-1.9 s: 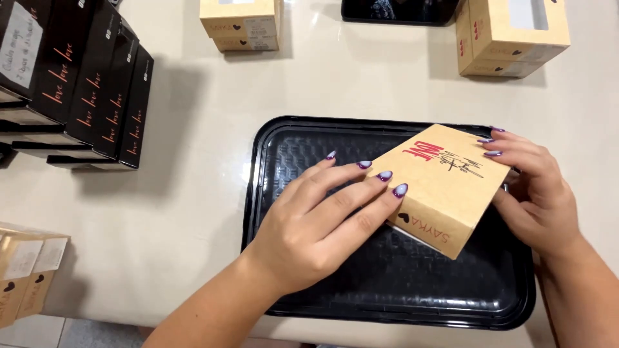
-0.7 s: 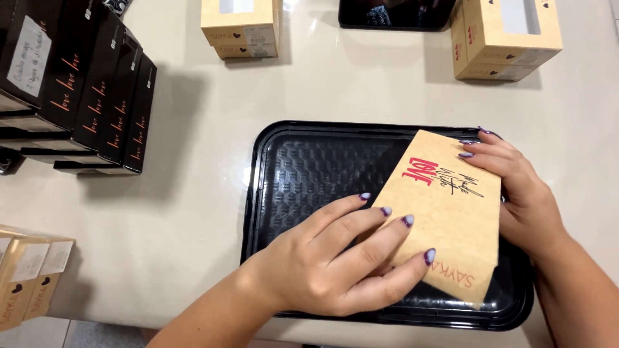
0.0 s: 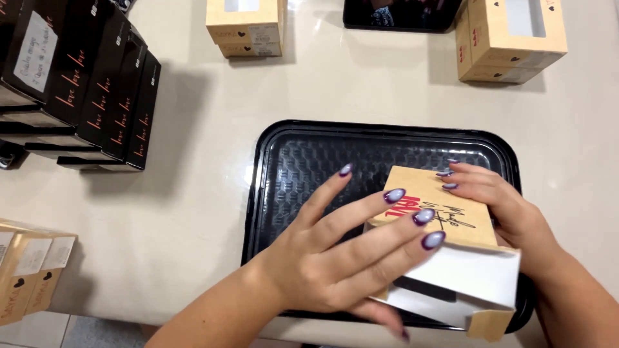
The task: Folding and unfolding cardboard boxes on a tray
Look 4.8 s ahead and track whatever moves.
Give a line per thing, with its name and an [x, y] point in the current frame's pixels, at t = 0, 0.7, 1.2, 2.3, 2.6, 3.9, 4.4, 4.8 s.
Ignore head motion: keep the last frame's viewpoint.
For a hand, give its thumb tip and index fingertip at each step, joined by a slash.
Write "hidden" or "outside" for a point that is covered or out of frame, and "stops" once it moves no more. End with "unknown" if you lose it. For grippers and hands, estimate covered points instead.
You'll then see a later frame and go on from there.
tan cardboard window box: [443, 242] [425, 237] [460, 243] [477, 244] [485, 236] [452, 192] [417, 208] [422, 197]
left hand: [407, 343]/[427, 244] [417, 293]/[435, 288] [387, 242]/[404, 230] [399, 281]/[395, 260] [388, 316]/[404, 231] [391, 243]/[397, 234] [392, 232]/[415, 217] [370, 207]/[391, 195]
right hand: [469, 228]/[455, 192] [489, 303]/[529, 234] [572, 218]/[506, 213] [585, 243]/[488, 209] [560, 258]/[532, 218] [503, 252]/[568, 233] [453, 268]/[466, 286] [467, 277]/[488, 261]

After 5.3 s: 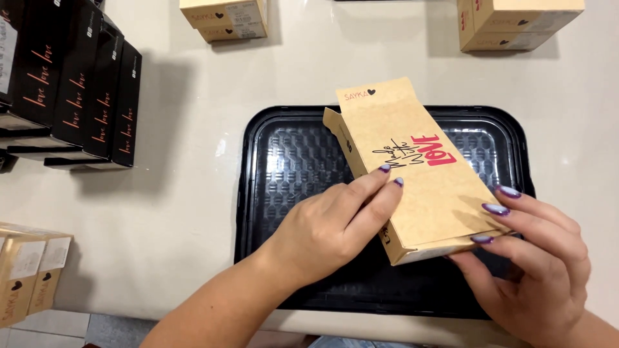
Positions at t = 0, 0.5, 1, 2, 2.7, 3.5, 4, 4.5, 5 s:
tan cardboard window box: [418, 176] [419, 173] [422, 178] [435, 190] [411, 177] [419, 165] [414, 162] [415, 162] [413, 137]
left hand: [370, 195]/[393, 186] [372, 194]/[394, 185] [364, 191]/[387, 177] [390, 221]/[404, 209] [373, 205]/[386, 192] [397, 297]/[385, 188] [394, 246]/[378, 193] [390, 255]/[407, 216] [375, 252]/[364, 152]
right hand: [452, 251]/[493, 241] [453, 259]/[496, 261] [462, 281]/[494, 297] [462, 256]/[473, 267] [486, 218]/[535, 250] [475, 233]/[506, 247] [459, 234]/[487, 242] [491, 210]/[530, 193] [486, 217]/[488, 188]

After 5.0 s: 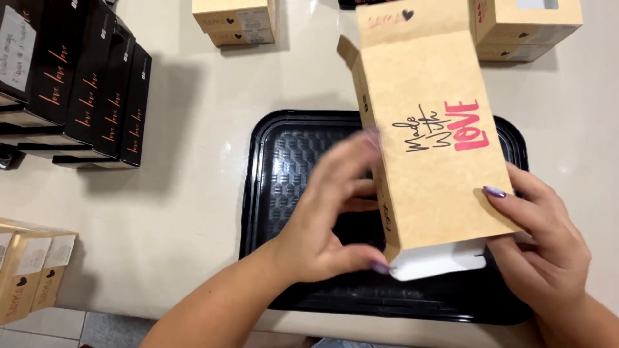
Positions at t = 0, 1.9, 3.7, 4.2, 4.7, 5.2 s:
tan cardboard window box: [430, 140] [522, 194] [580, 31] stops
tan cardboard window box: [529, 16] [529, 16] [529, 16] [474, 91] [441, 137] [418, 168]
left hand: [386, 252]/[376, 155] [360, 188]/[379, 157] [375, 190]/[380, 186] [370, 195]/[381, 195] [368, 187]/[373, 171] [355, 176]/[343, 115]
right hand: [491, 222]/[494, 194] [588, 147]/[591, 142] unknown

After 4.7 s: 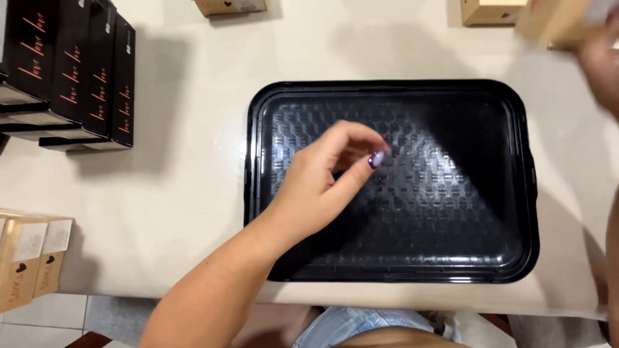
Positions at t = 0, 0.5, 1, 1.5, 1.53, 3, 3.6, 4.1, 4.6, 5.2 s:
tan cardboard window box: [448, 103] [421, 140] [467, 131] [483, 130] [483, 131] [489, 137] [495, 144] [480, 162] [475, 138] [490, 116]
left hand: [374, 160]/[377, 144] [360, 149]/[346, 87] [345, 133]/[357, 93] [357, 144]/[370, 107] [357, 145]/[371, 108] [364, 163]/[370, 109] [339, 160]/[375, 157] [358, 160]/[356, 129] [355, 140]/[352, 114] [364, 149]/[367, 130]

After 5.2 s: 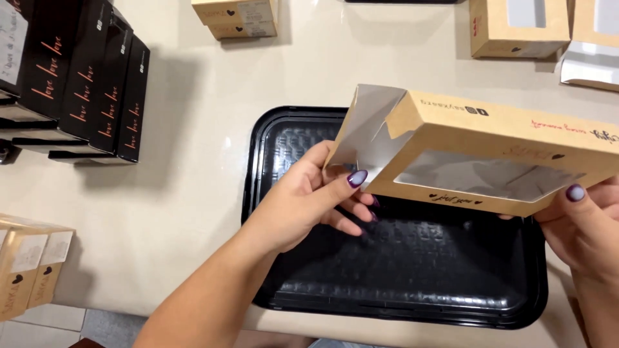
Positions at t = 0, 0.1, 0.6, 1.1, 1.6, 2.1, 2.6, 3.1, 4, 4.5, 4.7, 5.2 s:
tan cardboard window box: [488, 155] [488, 155] [489, 154] [484, 160] [487, 192] [483, 210] [462, 216] [482, 169] [437, 195] [415, 178] [414, 173] [439, 201]
left hand: [357, 181]/[363, 161] [355, 179]/[359, 159] [353, 180]/[361, 166] [352, 193]/[367, 186] [368, 218]/[355, 180] [353, 205]/[376, 203] [355, 191]/[337, 211] [329, 171]/[339, 152] [391, 208]/[408, 199] [380, 196]/[395, 188] [377, 194]/[392, 185] [411, 226]/[422, 218]
right hand: [570, 189]/[575, 130] [570, 188]/[577, 127] [571, 183]/[563, 136] [565, 182]/[542, 147] [579, 162]/[549, 139] [578, 166]/[536, 146] [553, 182]/[523, 154] [573, 196]/[568, 159] [503, 245]/[537, 228] [524, 250]/[534, 236] [514, 294]/[509, 237] [525, 274]/[531, 261]

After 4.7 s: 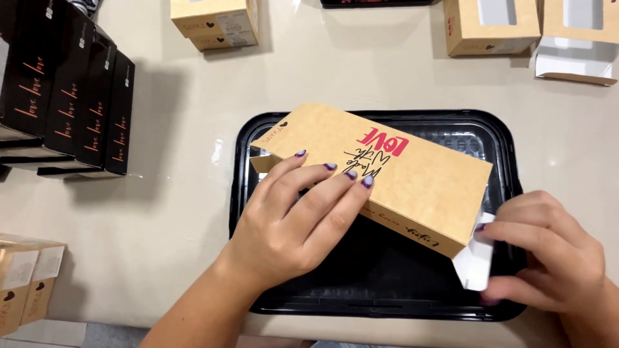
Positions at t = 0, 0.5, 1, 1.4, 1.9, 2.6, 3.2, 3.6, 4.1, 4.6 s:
tan cardboard window box: [387, 174] [413, 201] [387, 179] [389, 179] [390, 176] [404, 195] [397, 184] [398, 226] [417, 237] [517, 145]
left hand: [346, 197]/[361, 188] [380, 227]/[391, 219] [362, 199]/[371, 201] [379, 210]/[387, 210] [383, 212]/[391, 207] [364, 213]/[381, 208] [375, 226]/[385, 218] [390, 257]/[395, 247] [404, 300]/[415, 290] [376, 240]/[368, 177]
right hand: [492, 288]/[485, 232] [503, 268]/[508, 255] [478, 257]/[466, 236] [486, 282]/[479, 262] [511, 232]/[498, 232] [509, 197]/[520, 207] [536, 197]/[494, 163] [469, 228]/[441, 196] [463, 236]/[461, 206] [525, 182]/[521, 177]

